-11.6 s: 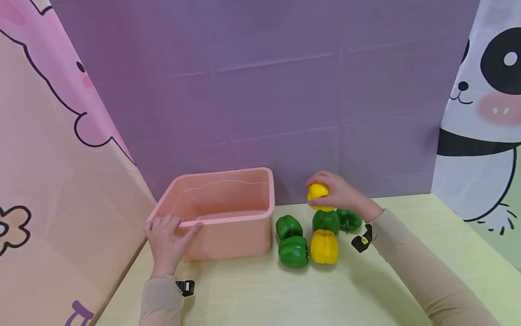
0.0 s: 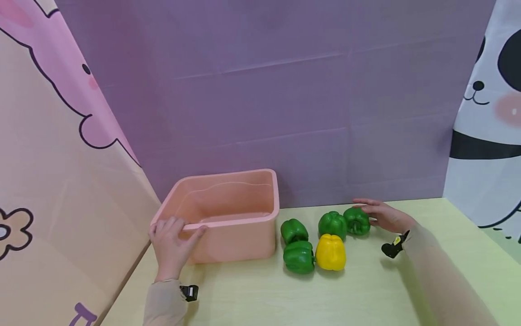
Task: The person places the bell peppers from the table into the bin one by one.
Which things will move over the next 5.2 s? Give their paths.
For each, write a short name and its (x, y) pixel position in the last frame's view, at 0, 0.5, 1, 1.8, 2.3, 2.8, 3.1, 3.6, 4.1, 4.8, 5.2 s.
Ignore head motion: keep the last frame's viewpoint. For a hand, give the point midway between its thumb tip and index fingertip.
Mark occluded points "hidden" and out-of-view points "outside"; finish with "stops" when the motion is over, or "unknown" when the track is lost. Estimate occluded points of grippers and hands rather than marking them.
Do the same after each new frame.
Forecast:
right hand: (346, 204) (343, 211) (344, 212) (344, 219) (345, 221) (347, 223) (347, 223) (346, 222) (347, 221) (348, 222) (352, 221)

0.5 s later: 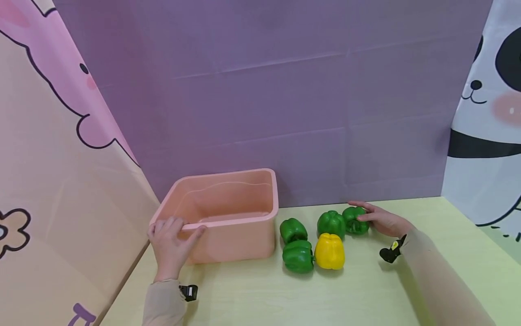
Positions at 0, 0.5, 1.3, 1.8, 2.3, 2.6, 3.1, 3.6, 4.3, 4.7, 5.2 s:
right hand: (341, 210) (343, 212) (343, 218) (344, 220) (346, 222) (346, 222) (345, 222) (346, 220) (347, 221) stops

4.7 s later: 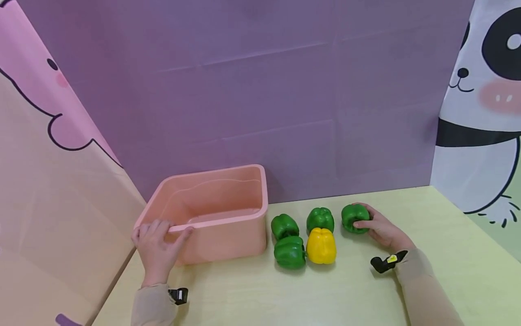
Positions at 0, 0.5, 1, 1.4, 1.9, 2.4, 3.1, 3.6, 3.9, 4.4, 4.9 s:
green bell pepper: (355, 218) (354, 219) (352, 216) (352, 213) (349, 212) (348, 210) stops
right hand: (343, 214) (341, 214) (339, 211) (338, 208) (335, 208) (333, 206) (331, 206) unknown

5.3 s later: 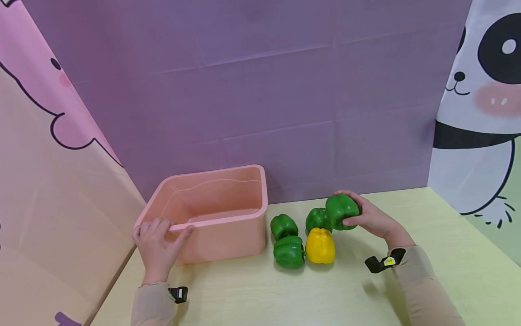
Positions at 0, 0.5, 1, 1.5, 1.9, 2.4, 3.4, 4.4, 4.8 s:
green bell pepper: (342, 211) (342, 211) (341, 211) (341, 212) (340, 213) (341, 212) (330, 207) (310, 192) (304, 184)
right hand: (327, 208) (328, 207) (327, 207) (327, 209) (327, 209) (326, 208) (316, 203) (296, 189) (291, 180)

